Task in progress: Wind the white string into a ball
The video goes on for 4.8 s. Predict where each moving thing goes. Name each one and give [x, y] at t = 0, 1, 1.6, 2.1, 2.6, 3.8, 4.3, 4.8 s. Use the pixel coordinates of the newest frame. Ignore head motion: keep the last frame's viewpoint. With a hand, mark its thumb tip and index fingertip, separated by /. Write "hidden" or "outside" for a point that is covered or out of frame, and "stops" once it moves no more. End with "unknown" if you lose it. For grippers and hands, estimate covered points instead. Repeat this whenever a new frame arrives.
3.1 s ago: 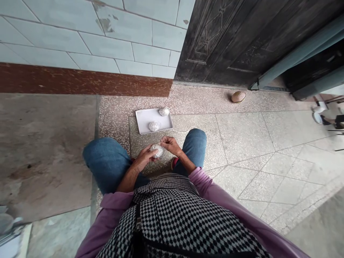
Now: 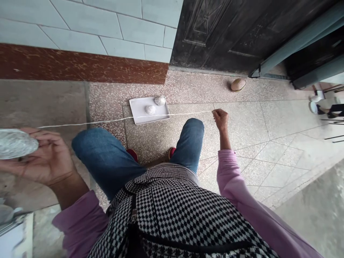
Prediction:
large white string ball: [15, 143] [145, 134] [153, 140] [145, 133] [154, 140] hidden [136, 126] [148, 133]
left hand: outside/[19, 130] [147, 133]/[144, 132] [151, 135]/[155, 139] [148, 133]/[143, 130] [154, 136]/[154, 139] unknown
right hand: [212, 108]/[212, 114] [147, 143]/[155, 148] [146, 127]/[159, 134] [142, 149]/[156, 152] [150, 126]/[160, 135] [213, 105]/[212, 111] [161, 117]/[156, 113] [145, 143]/[154, 150]

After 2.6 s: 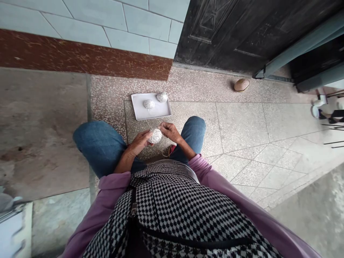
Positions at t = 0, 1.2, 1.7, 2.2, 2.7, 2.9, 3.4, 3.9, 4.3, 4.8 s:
large white string ball: [155, 136] hidden [138, 120] [149, 128] [153, 132] [150, 129] [157, 136] [136, 124] [122, 118] [144, 125]
right hand: [151, 121]/[161, 131] [216, 104]/[214, 110] [163, 113]/[157, 109] [145, 138]/[154, 146] [150, 122]/[159, 131] [149, 133]/[156, 141] [148, 123]/[162, 131] [148, 121]/[160, 131] [208, 96]/[214, 108] [161, 124]/[156, 122]

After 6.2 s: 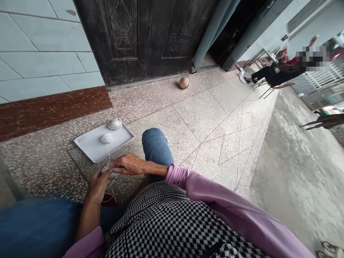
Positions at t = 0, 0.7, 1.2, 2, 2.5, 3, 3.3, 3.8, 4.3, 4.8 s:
large white string ball: [107, 171] [125, 172] [111, 164] outside [59, 179] [97, 167] [98, 168] [109, 170] [120, 175] [121, 169]
left hand: [115, 170]/[109, 166] [128, 170]/[122, 169] [113, 165]/[107, 163] [0, 193]/[52, 163] unknown
right hand: [103, 174]/[116, 170] [105, 161]/[124, 162] [114, 173]/[127, 175] [120, 152]/[130, 152] [171, 106]/[176, 112] [118, 146]/[112, 150] [106, 161]/[104, 165] [120, 179]/[121, 183] [106, 161]/[121, 165] [117, 157]/[126, 161]

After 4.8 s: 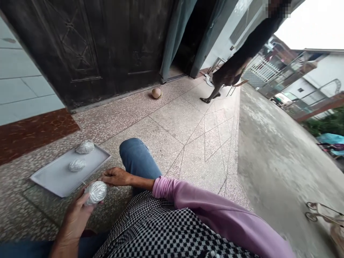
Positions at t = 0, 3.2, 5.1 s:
large white string ball: [96, 193] [68, 205] hidden
left hand: [98, 193]/[94, 187] [65, 201]/[65, 203] unknown
right hand: [90, 181]/[102, 183] [56, 212]/[84, 206] [161, 118]/[163, 119]

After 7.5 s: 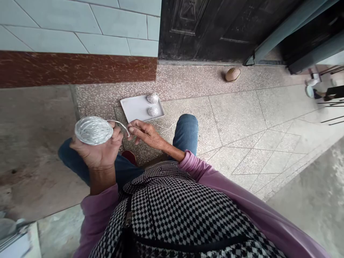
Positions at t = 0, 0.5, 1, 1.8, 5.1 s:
large white string ball: [94, 130] [88, 133] [91, 138] [129, 163] [24, 128]
left hand: [66, 125]/[95, 123] [52, 126]/[92, 122] [69, 141]/[97, 128] [130, 168]/[132, 152] outside/[19, 122]
right hand: [117, 132]/[125, 133] [125, 131]/[134, 135] [129, 132]/[140, 135] [142, 138]/[152, 134] [184, 81]/[191, 94]

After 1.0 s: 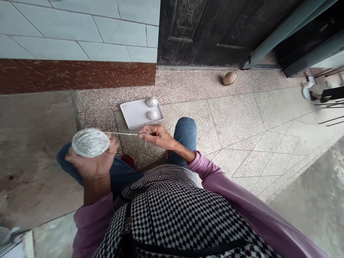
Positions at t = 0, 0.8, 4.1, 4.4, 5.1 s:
large white string ball: [91, 143] [128, 167] [25, 134] [92, 125] [139, 139]
left hand: [69, 147]/[97, 133] [129, 172]/[131, 156] outside/[21, 129] [72, 118]/[87, 124] [137, 135]/[137, 135]
right hand: [128, 136]/[140, 139] [142, 142]/[152, 137] [182, 85]/[190, 98] [186, 94]/[185, 96] [142, 142]/[141, 136]

